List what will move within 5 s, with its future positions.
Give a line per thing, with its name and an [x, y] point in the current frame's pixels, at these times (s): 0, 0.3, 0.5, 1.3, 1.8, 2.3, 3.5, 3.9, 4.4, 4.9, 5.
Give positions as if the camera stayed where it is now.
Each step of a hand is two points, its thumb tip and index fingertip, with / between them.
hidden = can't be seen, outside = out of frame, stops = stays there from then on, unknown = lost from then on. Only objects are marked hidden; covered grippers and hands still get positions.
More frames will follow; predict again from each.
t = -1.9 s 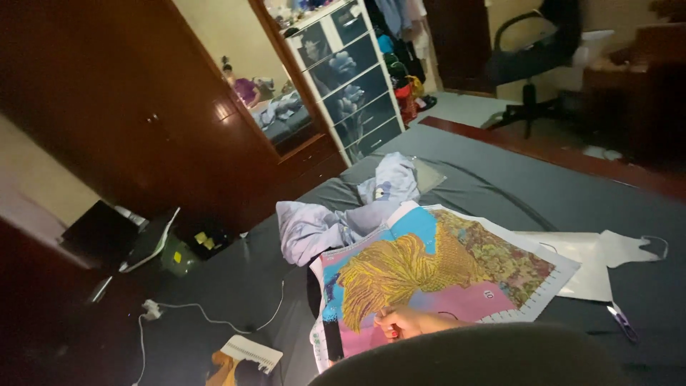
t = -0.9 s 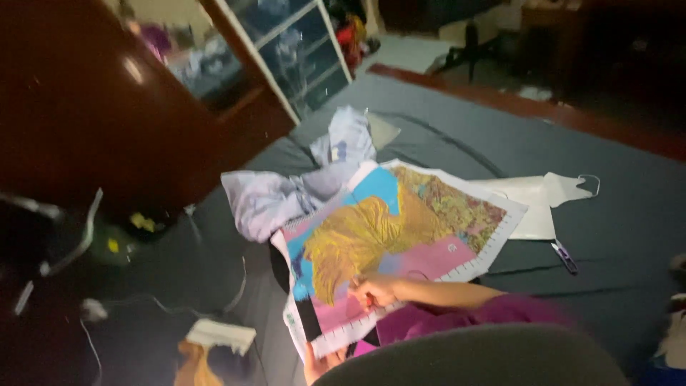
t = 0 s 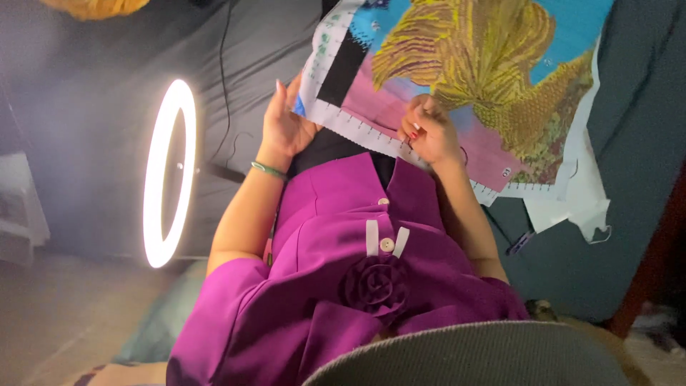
goldfish cross-stitch canvas: [472, 66] [458, 89] [437, 94] [383, 127] [372, 131] [371, 142] [374, 140] [374, 142] [377, 142] [371, 142] [371, 141]
needle with black thread: [413, 137] [403, 161] [394, 161] [351, 192] [323, 211] [320, 226] [325, 218] stops
left hand: [278, 82]/[316, 67] [308, 103]/[316, 90] [327, 149]/[328, 130] [321, 198]/[315, 182] [319, 210]/[313, 199] [323, 219]/[313, 211] [325, 220]/[311, 210] [325, 220]/[311, 212] [318, 219]/[311, 215] [316, 212]/[308, 210] [317, 211]/[309, 210]
right hand: [416, 108]/[411, 107] [407, 137]/[405, 137] [403, 149]/[398, 142] [361, 187]/[356, 174] [324, 223]/[329, 220] [327, 241]/[322, 234] [335, 219]/[329, 216] [337, 219]/[329, 217] [333, 218]/[328, 217] [329, 217]/[334, 216] [330, 217]/[335, 216]

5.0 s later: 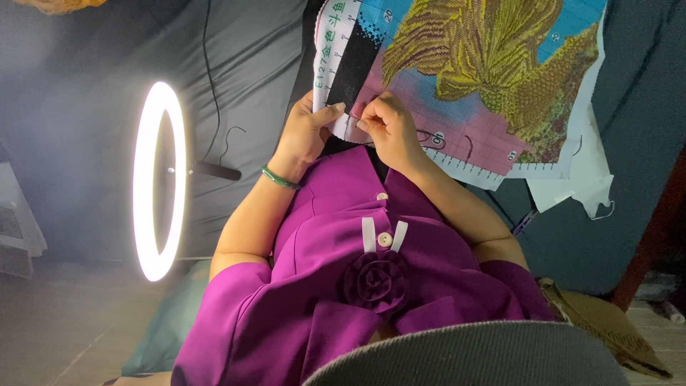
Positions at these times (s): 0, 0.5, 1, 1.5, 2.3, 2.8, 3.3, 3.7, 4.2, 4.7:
needle with black thread: [356, 120] [358, 121] [354, 115] [349, 111] [456, 121] [354, 112] [355, 112] [355, 112] [353, 109] [376, 107]
right hand: [359, 119]/[365, 122] [360, 119]/[368, 124] [353, 115]/[366, 115] [348, 109]/[357, 121] [475, 115]/[471, 120] [361, 115]/[359, 111] [363, 115]/[360, 112] [360, 114]/[358, 111] [354, 109]/[363, 103] [393, 104]/[391, 118]

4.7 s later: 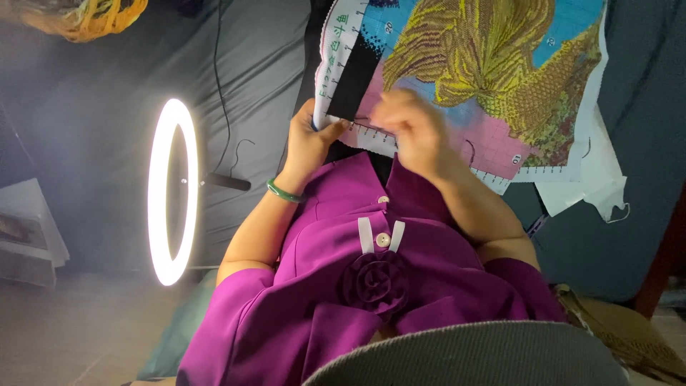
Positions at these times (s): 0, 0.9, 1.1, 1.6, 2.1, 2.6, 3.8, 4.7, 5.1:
needle with black thread: [373, 117] [355, 119] [350, 119] [351, 119] [353, 121] [351, 117] [382, 115] [354, 119] [354, 121]
right hand: [389, 113]/[388, 126] [365, 119]/[363, 116] [359, 123]/[357, 116] [361, 121]/[357, 117] [359, 119]/[359, 117] [348, 115]/[351, 106] [394, 108]/[393, 108] [364, 122]/[361, 116] [359, 120]/[357, 118]

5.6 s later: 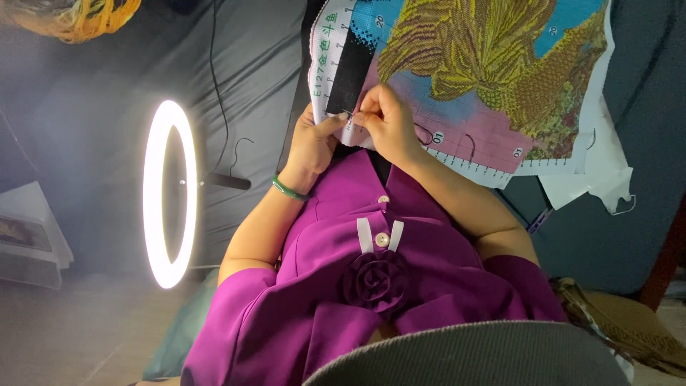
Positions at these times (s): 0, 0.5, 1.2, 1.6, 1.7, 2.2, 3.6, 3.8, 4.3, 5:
needle with black thread: [350, 114] [387, 111] [603, 116] [375, 107] [359, 108] [353, 118] [348, 112] [347, 114] [641, 149] [351, 113]
left hand: [351, 115]/[339, 102] [349, 111]/[338, 102] [339, 111]/[336, 91] [340, 108]/[333, 91] [341, 105]/[333, 92] [340, 109]/[333, 96] [349, 114]/[335, 109] [345, 118]/[333, 116] [337, 111]/[327, 104] [348, 110]/[339, 91]
right hand: [353, 112]/[362, 107] [425, 94]/[411, 111] [658, 96]/[645, 107] [388, 103]/[384, 102] [367, 106]/[364, 106] [357, 121]/[356, 119] [350, 108]/[352, 101] [349, 113]/[359, 125] outside/[670, 180] [354, 114]/[354, 108]

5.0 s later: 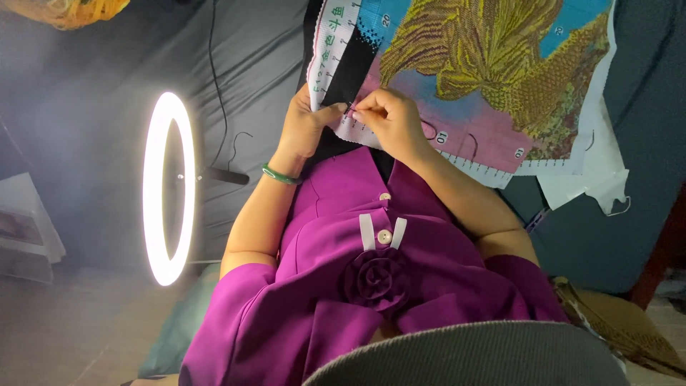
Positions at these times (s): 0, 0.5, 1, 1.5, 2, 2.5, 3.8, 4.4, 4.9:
needle with black thread: [352, 109] [352, 112] [353, 113] [355, 116] [354, 111] [419, 112] [357, 115] stops
right hand: [355, 111]/[355, 105] [360, 117]/[357, 111] [361, 117]/[357, 111] [358, 115]/[362, 113] [352, 112]/[359, 100] [452, 93]/[435, 111] [364, 116]/[362, 111] [364, 115]/[362, 110] [362, 109]/[366, 111]

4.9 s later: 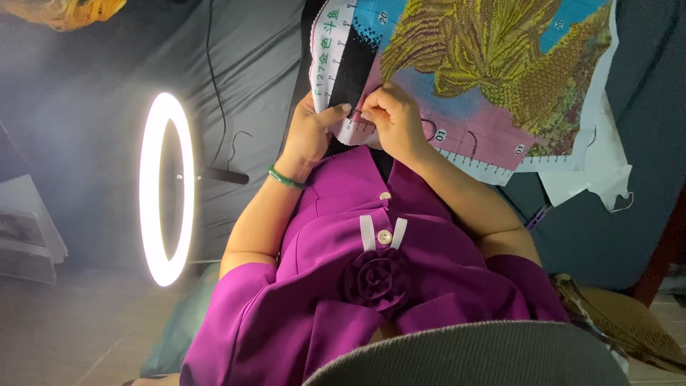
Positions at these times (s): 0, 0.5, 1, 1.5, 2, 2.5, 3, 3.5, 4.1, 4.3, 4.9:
needle with black thread: [358, 112] [354, 106] [367, 104] [650, 136] [371, 104] [356, 108] [356, 108] [355, 104] [357, 107] [352, 104] [517, 121]
left hand: [356, 106]/[346, 90] [359, 110]/[347, 89] [359, 121]/[346, 86] [342, 119]/[336, 91] [344, 118]/[338, 93] [347, 119]/[340, 95] [345, 119]/[340, 96] [347, 102]/[341, 87] [356, 106]/[347, 88] [353, 110]/[343, 89] [331, 94]/[334, 76]
right hand: [361, 108]/[365, 109] [352, 108]/[362, 95] [382, 99]/[379, 111] outside/[665, 172] [383, 101]/[379, 101] [362, 109]/[362, 105] [366, 109]/[362, 105] [360, 104]/[360, 102] [356, 105]/[362, 106] [351, 104]/[356, 91] [572, 114]/[566, 116]

